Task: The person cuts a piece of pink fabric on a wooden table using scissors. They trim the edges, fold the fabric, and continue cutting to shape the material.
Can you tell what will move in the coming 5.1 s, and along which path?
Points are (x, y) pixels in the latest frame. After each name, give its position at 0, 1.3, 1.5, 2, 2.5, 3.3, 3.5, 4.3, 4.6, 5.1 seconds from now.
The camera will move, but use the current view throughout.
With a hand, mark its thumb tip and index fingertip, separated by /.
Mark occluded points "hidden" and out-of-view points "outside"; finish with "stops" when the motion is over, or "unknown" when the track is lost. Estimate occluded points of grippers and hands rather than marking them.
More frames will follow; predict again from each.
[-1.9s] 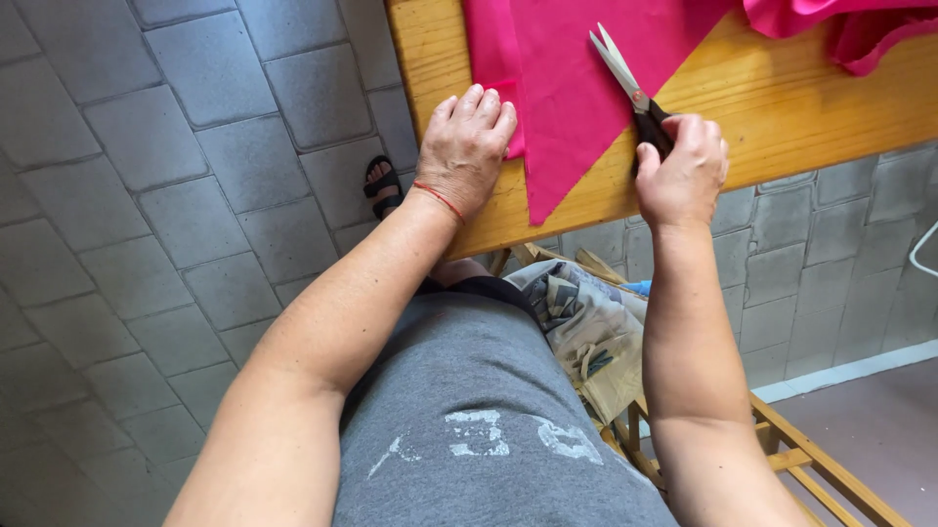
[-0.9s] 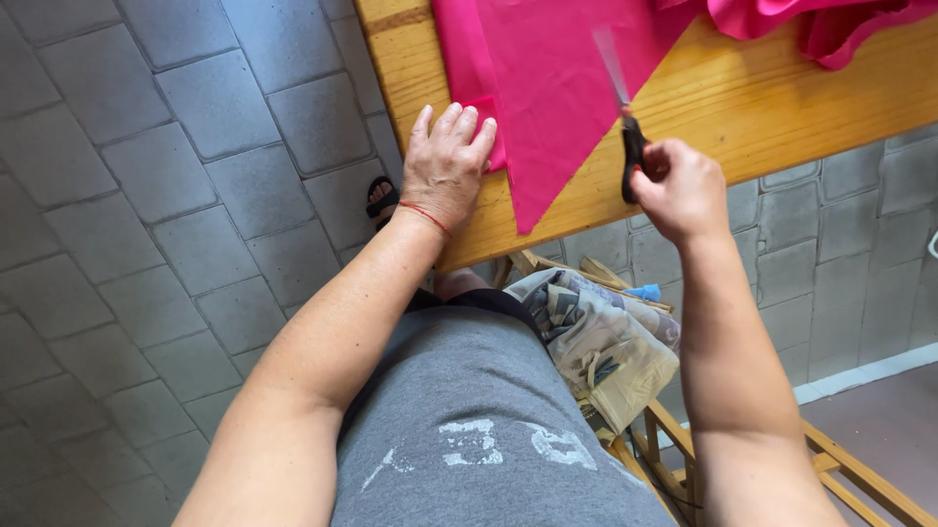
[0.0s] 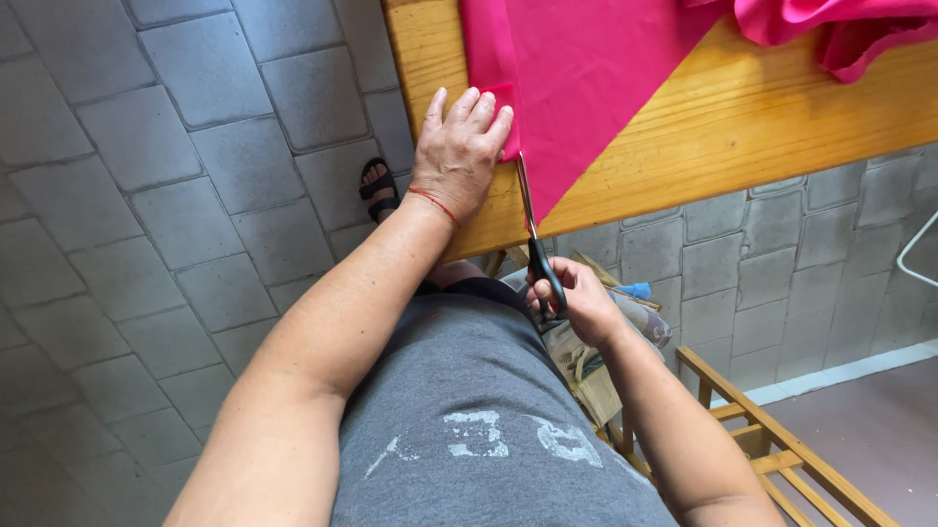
black and red handled scissors: (535, 242) (528, 225) (527, 219) (524, 212) (526, 206) (528, 198) (527, 194) (529, 188) (529, 185) (528, 181)
right hand: (533, 287)/(528, 280) (514, 261)/(527, 274) (513, 256)/(516, 262) (511, 250)/(522, 261) (514, 248)/(524, 260) (515, 237)/(531, 249) (514, 232)/(530, 244) (514, 228)/(531, 241) stops

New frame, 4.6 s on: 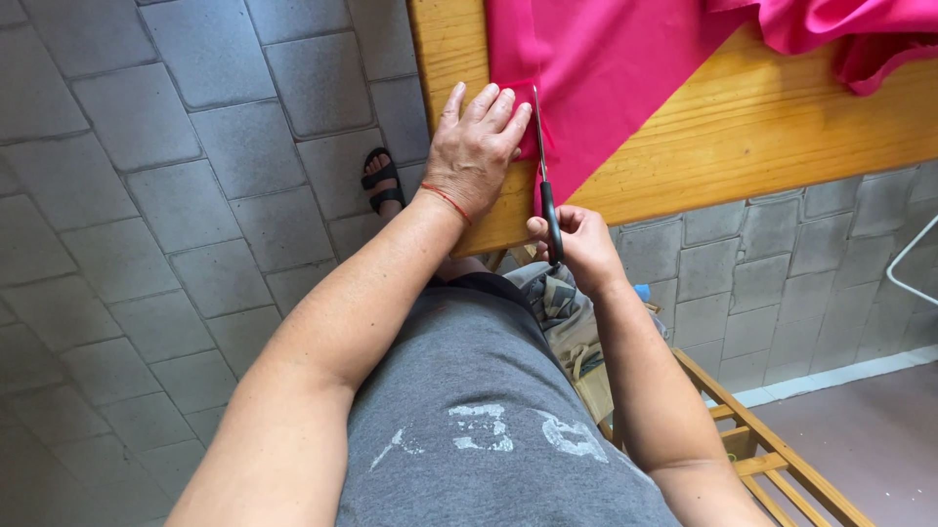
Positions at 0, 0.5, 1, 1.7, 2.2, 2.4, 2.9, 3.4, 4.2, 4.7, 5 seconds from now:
black and red handled scissors: (545, 183) (544, 179) (546, 173) (544, 168) (544, 161) (543, 161) (548, 181) (602, 92) (591, 19) (599, 11) (599, 11)
pink fabric: (604, 73) (603, 74) (603, 72) (603, 70) (603, 70) (602, 70) (604, 70) (610, 58) (582, 72) (567, 85) (566, 83)
left hand: (510, 132)/(527, 107) (518, 142)/(526, 103) (514, 154)/(522, 104) (514, 155)/(522, 105) (515, 155)/(522, 107) (515, 153)/(521, 107) (514, 153)/(523, 106) (518, 150)/(518, 105) (517, 149)/(517, 105) (506, 114)/(506, 121) (500, 118)/(510, 65)
right hand: (529, 221)/(546, 233) (527, 220)/(543, 232) (528, 213)/(548, 229) (528, 208)/(544, 226) (525, 201)/(543, 218) (523, 200)/(541, 219) (530, 223)/(546, 243) (614, 144)/(632, 112) (625, 61)/(642, 22) (561, 61)/(521, 59) (563, 64)/(520, 59)

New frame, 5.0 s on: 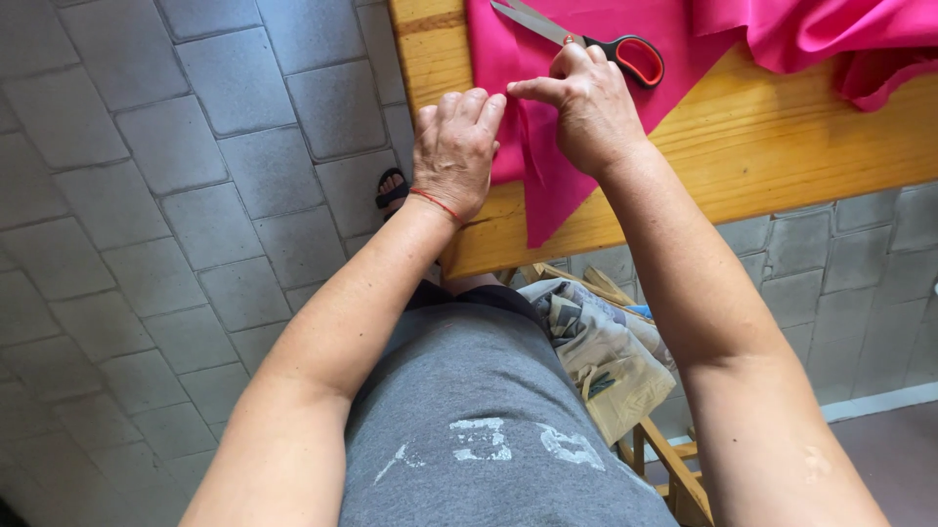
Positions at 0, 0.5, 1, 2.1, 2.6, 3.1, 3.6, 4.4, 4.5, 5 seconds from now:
pink fabric: (557, 110) (572, 66) (593, 18) (598, 8) (596, 19) (600, 16) (601, 27) (589, 73) (591, 71) (581, 74)
left hand: (495, 145)/(500, 95) (491, 144)/(488, 128) (479, 13)/outside (507, 36)/(536, 4) (536, 243)/(554, 239) (483, 170)/(507, 118) (484, 171)/(501, 125) stops
right hand: (553, 92)/(511, 89) (556, 92)/(512, 89) (561, 101)/(524, 96) (552, 129)/(555, 116) (542, 148)/(522, 97) (545, 142)/(521, 96) (548, 129)/(520, 95) (493, 278)/(501, 238) (496, 280)/(502, 243) (496, 249)/(499, 245)

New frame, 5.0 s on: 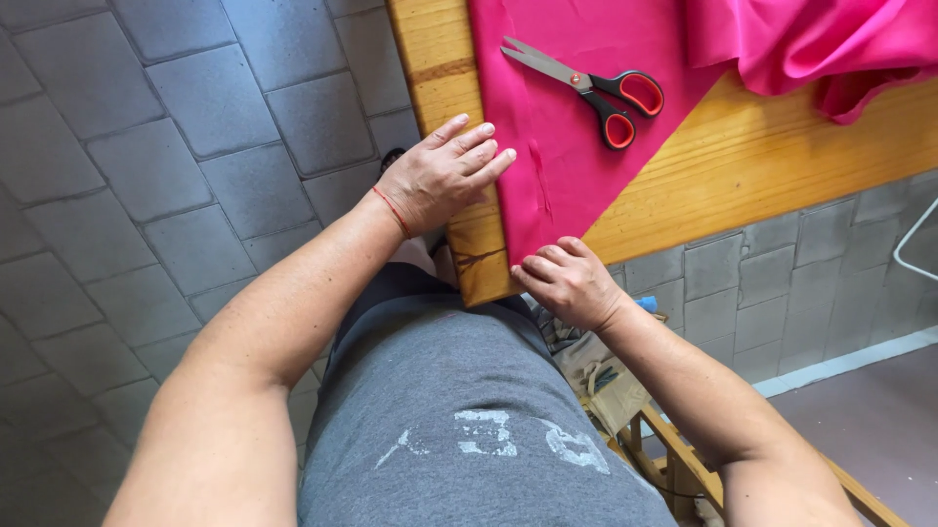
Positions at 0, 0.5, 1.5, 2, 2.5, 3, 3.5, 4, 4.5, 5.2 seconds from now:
black and red handled scissors: (588, 86) (588, 86) (588, 86) (588, 86) (588, 86) (588, 86) (588, 86) (585, 88) (592, 83) (675, 121)
pink fabric: (586, 110) (589, 105) (626, 37) (591, 29) (593, 28) (614, 3) outside outside outside (621, 71)
left hand: (500, 200)/(510, 157) (503, 195)/(502, 160) (455, 160)/(486, 166) (470, 173)/(489, 171) (464, 175)/(491, 166) (461, 183)/(494, 162) (467, 176)/(494, 166) (473, 174)/(482, 178) (490, 166)/(499, 170) (501, 158)/(505, 160)
right hand: (514, 279)/(515, 272) (521, 281)/(515, 276) (535, 37)/(511, 34) (548, 139)/(528, 130) (527, 152)/(510, 146) (506, 9)/(480, 16) (505, 187)/(495, 188) (592, 100)/(607, 59) (587, 96)/(594, 78) (636, 133)/(649, 122)

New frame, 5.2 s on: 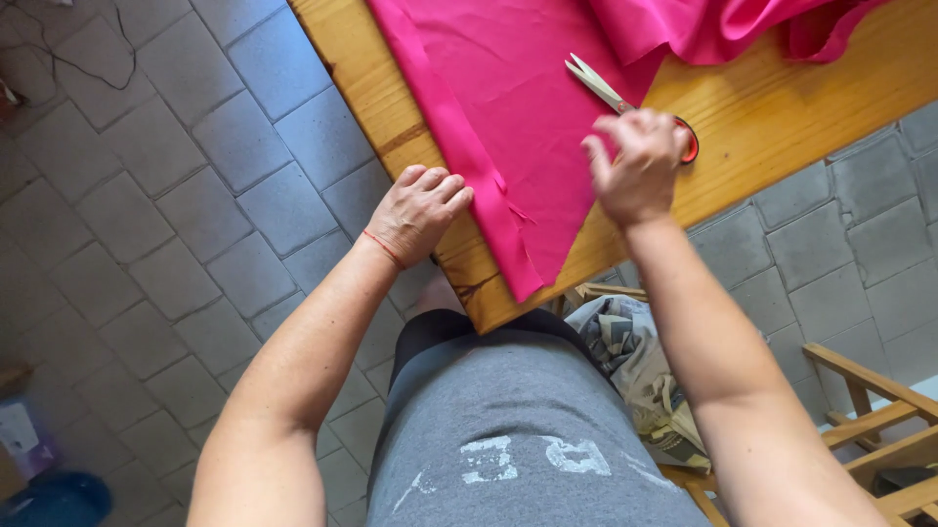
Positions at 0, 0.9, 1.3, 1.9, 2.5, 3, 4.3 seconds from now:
pink fabric: (542, 95) (507, 53) (503, 15) outside outside (472, 6) outside
left hand: (462, 197)/(466, 198) (428, 109)/(450, 109) (380, 111)/(418, 92) outside outside outside outside
right hand: (588, 140)/(597, 127) (482, 255)/(510, 233) (485, 258)/(493, 251) (480, 283)/(483, 249) (459, 282)/(476, 243) (461, 281)/(477, 243) unknown

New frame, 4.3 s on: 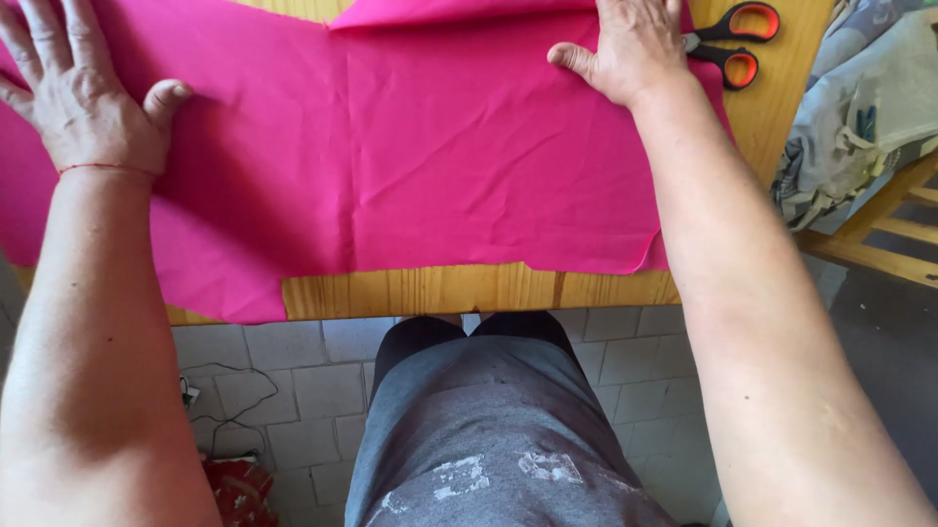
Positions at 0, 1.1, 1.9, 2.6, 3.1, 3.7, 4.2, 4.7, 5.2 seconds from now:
pink fabric: (396, 146) (471, 143) (593, 155) (638, 146) (584, 129) (589, 130) (608, 121) (602, 109) (598, 122)
left hand: (200, 79)/outside (569, 310)/(573, 224) (734, 248)/(732, 245) (681, 258)/(678, 259) (566, 234)/(566, 230) (543, 247)/(541, 244) (546, 243)/(538, 256) (541, 237)/(539, 251) (533, 244)/(533, 251)

